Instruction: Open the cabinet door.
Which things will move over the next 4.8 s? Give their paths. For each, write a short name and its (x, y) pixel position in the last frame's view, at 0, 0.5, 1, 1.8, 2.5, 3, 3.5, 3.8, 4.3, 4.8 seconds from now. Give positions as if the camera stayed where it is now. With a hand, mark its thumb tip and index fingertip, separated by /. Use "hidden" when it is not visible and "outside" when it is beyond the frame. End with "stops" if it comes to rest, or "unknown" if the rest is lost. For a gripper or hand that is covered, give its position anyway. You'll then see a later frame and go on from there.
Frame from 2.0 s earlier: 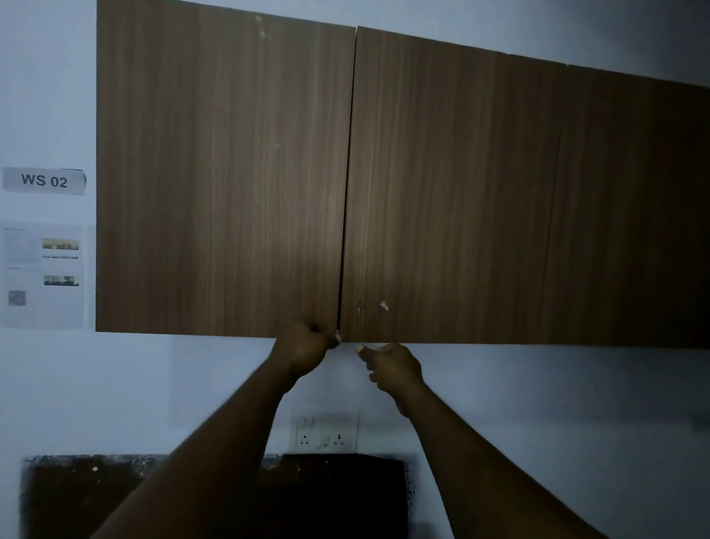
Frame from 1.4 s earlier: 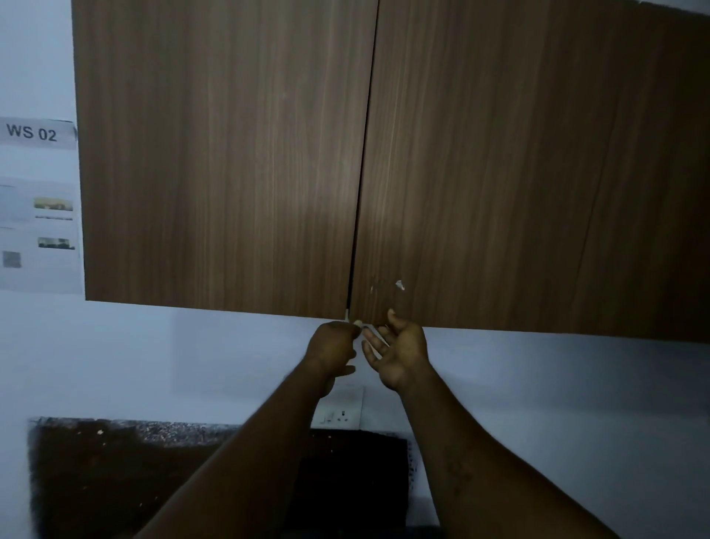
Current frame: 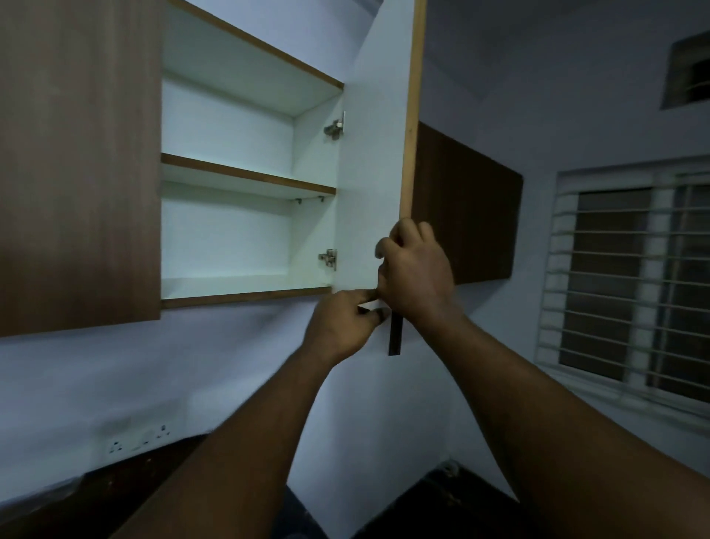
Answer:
wooden cabinet door with white inside: (379, 150) (415, 176) (424, 181) (387, 216) stops
wooden cabinet door with white inside: (78, 156) (78, 156) (78, 156) (116, 182) (142, 180) (108, 162) outside outside hidden hidden
left hand: (386, 307)/(384, 295) (423, 328)/(430, 286) (419, 337)/(428, 298) (179, 313)/(178, 307) (180, 291)/(171, 277) (162, 289)/(114, 294) outside unknown
right hand: (388, 264)/(385, 249) (469, 291)/(466, 277) (462, 307)/(466, 306) (231, 325)/(235, 323) (173, 311)/(166, 311) (118, 332)/(95, 333) outside outside unknown

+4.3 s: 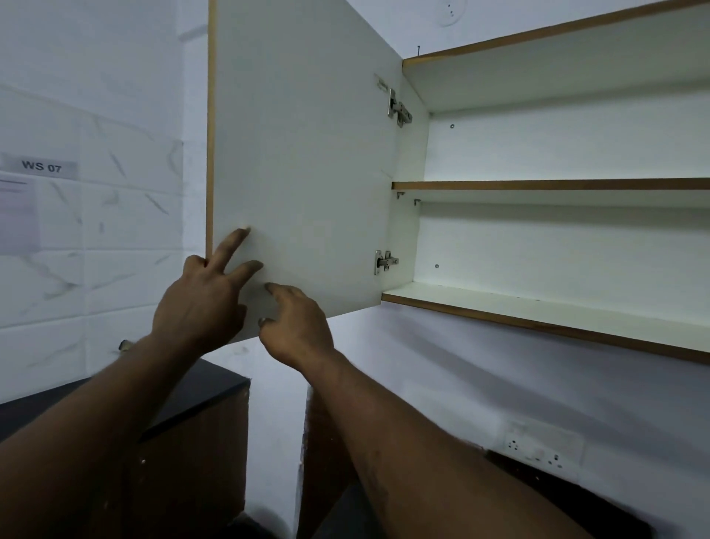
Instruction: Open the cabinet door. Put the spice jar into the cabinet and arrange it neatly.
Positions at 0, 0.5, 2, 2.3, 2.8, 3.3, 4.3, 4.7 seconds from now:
left hand: (236, 314)/(253, 268) (271, 306)/(277, 284) outside outside outside outside outside outside
right hand: (262, 318)/(271, 282) (306, 335)/(299, 300) outside outside outside outside outside outside

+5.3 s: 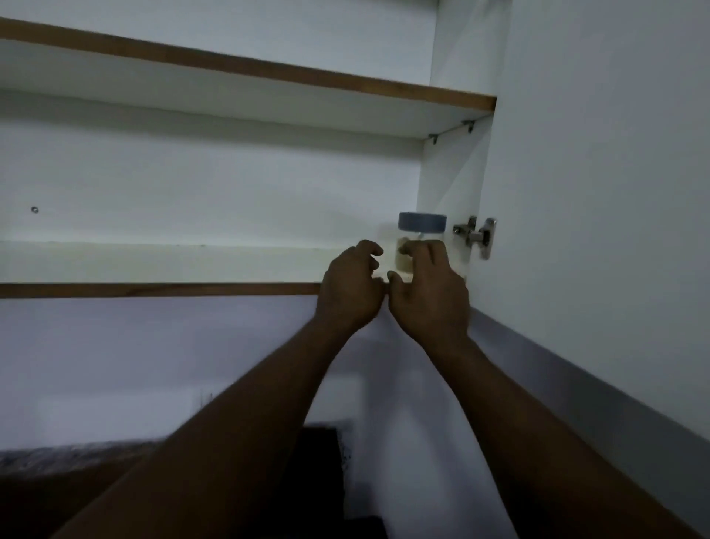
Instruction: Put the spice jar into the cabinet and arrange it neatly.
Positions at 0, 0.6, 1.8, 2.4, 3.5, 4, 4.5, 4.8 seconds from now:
steel-lidded glass jar with a little dark brown spice: outside outside outside (339, 254) (380, 238) stops
left hand: (380, 280)/(378, 251) outside outside/(265, 485) (341, 248)/(311, 196) (283, 307)/(285, 278) outside outside outside
right hand: (396, 274)/(404, 251) outside outside/(276, 505) (320, 232)/(348, 204) (291, 306)/(299, 293) outside outside outside

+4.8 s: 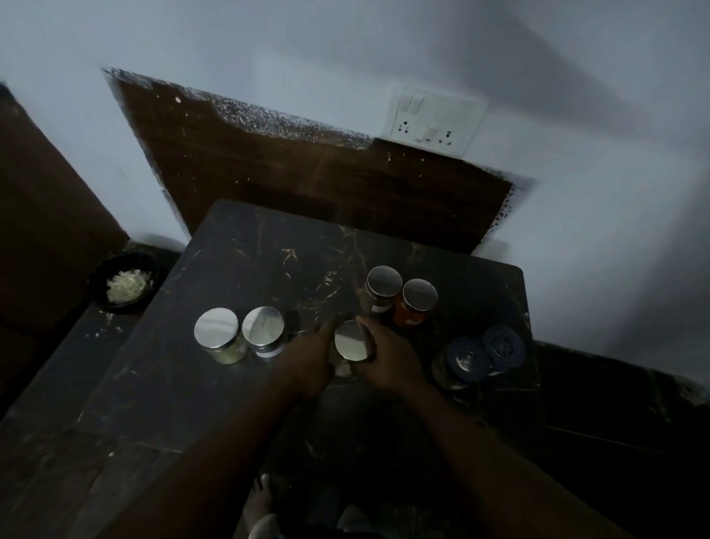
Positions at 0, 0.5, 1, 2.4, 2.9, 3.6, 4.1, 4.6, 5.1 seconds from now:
steel-lidded glass jar of brown pieces: (353, 348) (418, 226) outside outside outside stops
steel-lidded glass jar with a little black spice: (265, 332) (265, 332) (265, 332) (265, 332) (265, 332) (265, 332) (261, 333) (287, 296) (407, 111)
left hand: (334, 363)/(339, 310) (421, 259)/(416, 184) outside outside outside (274, 297)/(272, 274) (258, 351)/(254, 310) (283, 312)/(282, 266) (405, 138)/(408, 31)
right hand: (350, 365)/(359, 314) (416, 246)/(445, 190) outside outside outside (291, 309)/(291, 284) (258, 355)/(264, 304) (277, 309)/(293, 259) (406, 115)/(427, 47)

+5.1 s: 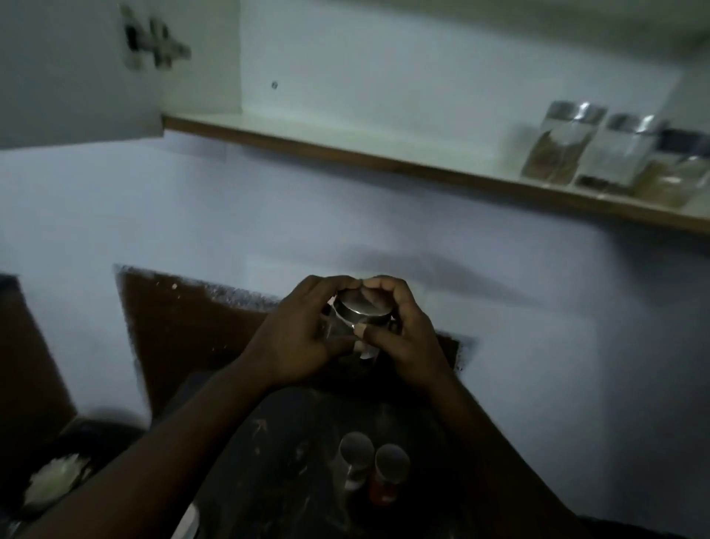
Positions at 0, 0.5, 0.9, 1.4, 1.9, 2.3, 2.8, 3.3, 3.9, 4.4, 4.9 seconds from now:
steel-lidded glass jar with a little black spice: (361, 325) (523, 130) (530, 131) (517, 131) stops
steel-lidded glass jar of green spice: (186, 523) (186, 523) (186, 523) (186, 523) (186, 523) (186, 523) (186, 533) (228, 466) (345, 196) (452, 98) (449, 121)
left hand: (360, 343)/(357, 280) (546, 122)/(541, 61) (557, 117)/(542, 77) (513, 146)/(513, 62) (327, 266)/(336, 249) (195, 468)/(195, 424) outside/(163, 500) (214, 468)/(213, 418) (335, 178)/(326, 121) (474, 65)/(460, 22) (459, 114)/(451, 61)
right hand: (360, 326)/(370, 285) (526, 101)/(551, 72) (539, 98)/(546, 82) (523, 113)/(549, 71) (343, 270)/(346, 250) (219, 461)/(219, 432) outside/(182, 492) (204, 467)/(232, 427) (335, 161)/(360, 135) (458, 48)/(478, 34) (458, 90)/(476, 71)

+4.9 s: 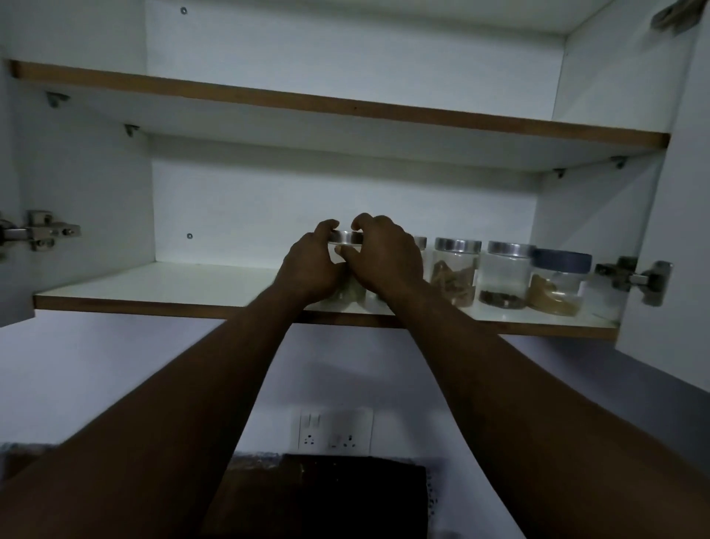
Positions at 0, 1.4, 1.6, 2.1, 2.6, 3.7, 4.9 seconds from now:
blue-lidded spice jar with white sticker: hidden outside outside outside outside (273, 265) hidden
left hand: (348, 265)/(334, 222) outside outside outside outside/(283, 504) (280, 270)/(248, 220) outside
right hand: (341, 247)/(356, 229) outside outside outside outside/(331, 500) (281, 267)/(306, 226) outside

